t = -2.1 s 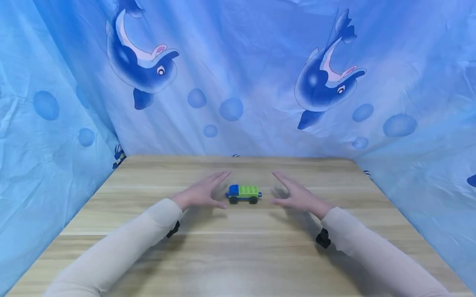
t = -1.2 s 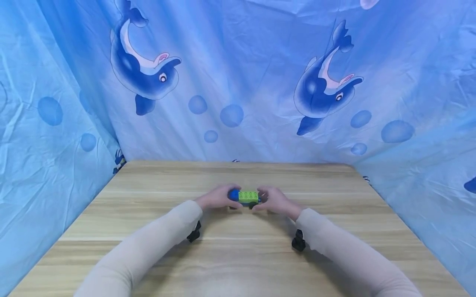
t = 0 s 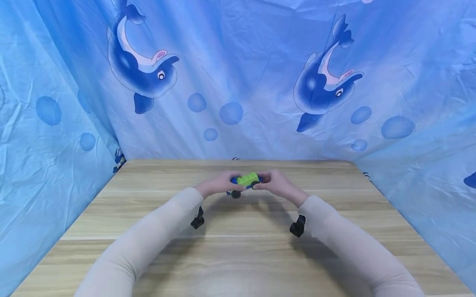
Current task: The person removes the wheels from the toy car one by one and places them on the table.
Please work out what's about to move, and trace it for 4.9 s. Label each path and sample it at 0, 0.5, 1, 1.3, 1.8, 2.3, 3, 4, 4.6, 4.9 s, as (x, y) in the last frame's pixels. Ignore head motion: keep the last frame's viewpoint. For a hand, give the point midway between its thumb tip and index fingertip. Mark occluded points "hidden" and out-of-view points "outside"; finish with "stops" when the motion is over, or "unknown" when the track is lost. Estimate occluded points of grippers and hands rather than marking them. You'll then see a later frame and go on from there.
green and blue toy car: (245, 181) (245, 174) (245, 173) (244, 174) (242, 175) (242, 171) (238, 173) stops
black toy wheel: (254, 184) (255, 173) (255, 170) (255, 171) (252, 172) (253, 168) (254, 168) (254, 183) (255, 187) (255, 187)
left hand: (242, 185) (245, 179) (245, 175) (245, 176) (243, 177) (244, 171) (238, 177) stops
right hand: (250, 182) (251, 170) (251, 176) (249, 177) (247, 178) (247, 173) (250, 168) (253, 184) (255, 187) (255, 187)

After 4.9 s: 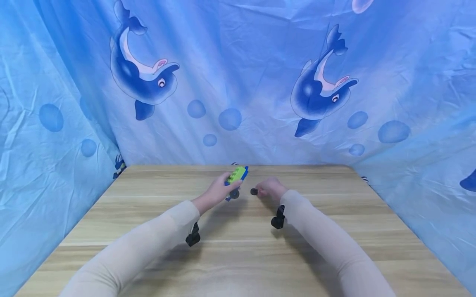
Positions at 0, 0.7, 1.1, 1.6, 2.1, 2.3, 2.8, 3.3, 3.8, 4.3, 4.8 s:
black toy wheel: (235, 194) (236, 191) (237, 192) (238, 191) (239, 191) (239, 192) (242, 188) (255, 179) (260, 180) (266, 185) (271, 190)
right hand: (254, 191) (247, 186) (239, 196) (230, 200) (233, 200) (233, 201) (238, 191) (252, 178) (257, 179) (264, 184) (268, 190)

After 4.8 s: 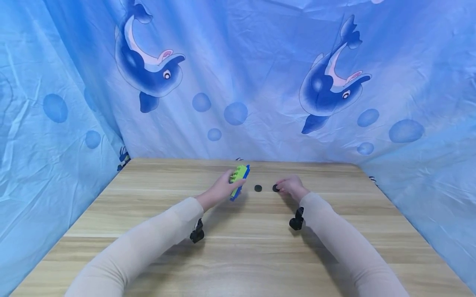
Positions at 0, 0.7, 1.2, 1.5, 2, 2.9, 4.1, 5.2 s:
green and blue toy car: (239, 178) (240, 177) (243, 178) (245, 179) (245, 178) (244, 166) (237, 178) (241, 187)
black toy wheel: hidden hidden hidden hidden hidden (235, 157) (241, 165) (251, 181)
black toy wheel: hidden hidden hidden hidden hidden (256, 158) (242, 189) (239, 202)
left hand: (238, 176) (238, 177) (241, 182) (244, 184) (243, 183) (237, 171) (237, 171) (246, 186)
right hand: (273, 187) (275, 182) (267, 169) (257, 170) (244, 179) (245, 167) (239, 178) (244, 187)

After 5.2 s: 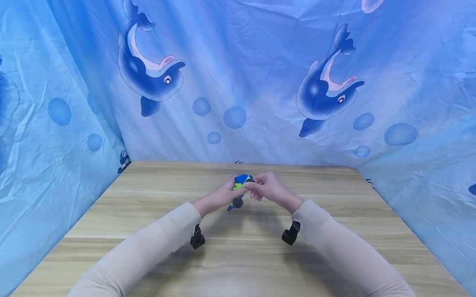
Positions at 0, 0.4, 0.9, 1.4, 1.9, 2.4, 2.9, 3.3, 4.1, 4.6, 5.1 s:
black toy wheel: (250, 182) (249, 182) (250, 182) (249, 181) (256, 176) (270, 176) (280, 179) (286, 187) (291, 191) stops
left hand: (245, 187) (244, 187) (243, 188) (244, 187) (240, 187) (236, 187) (237, 184) (237, 184) (237, 186) (236, 182) (240, 180)
right hand: (243, 188) (242, 189) (243, 190) (244, 187) (251, 177) (266, 175) (278, 179) (285, 187) (291, 191) (289, 180) (274, 176)

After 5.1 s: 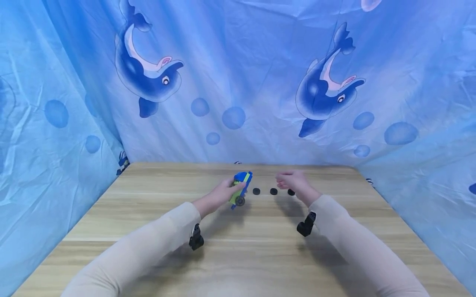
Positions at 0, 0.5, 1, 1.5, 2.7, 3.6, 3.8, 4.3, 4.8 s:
black toy wheel: (240, 201) (242, 194) (240, 197) (241, 197) (255, 187) (289, 176) (296, 179) (309, 189) (310, 192)
left hand: (239, 181) (239, 175) (244, 182) (244, 183) (240, 184) (237, 188) (238, 189) stops
right hand: (273, 177) (247, 188) (236, 204) (235, 205) (251, 186) (287, 177) (295, 178) (308, 190) (313, 193)

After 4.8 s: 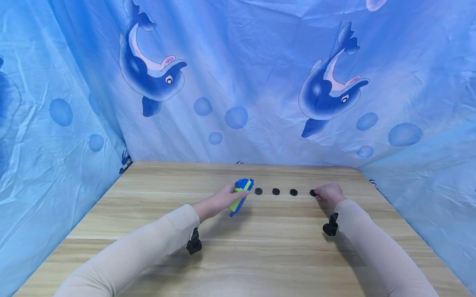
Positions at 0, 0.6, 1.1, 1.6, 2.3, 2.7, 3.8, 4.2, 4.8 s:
green and blue toy car: (241, 194) (244, 192) (250, 188) (249, 188) (247, 183) (239, 173) (224, 180) (221, 184) (221, 185)
left hand: (242, 191) (246, 191) (252, 188) (251, 194) (245, 185) (228, 173) (208, 179) (206, 185) (205, 186)
right hand: (315, 193) (305, 179) (281, 174) (256, 185) (253, 180) (246, 172) (230, 180) (228, 183) (227, 183)

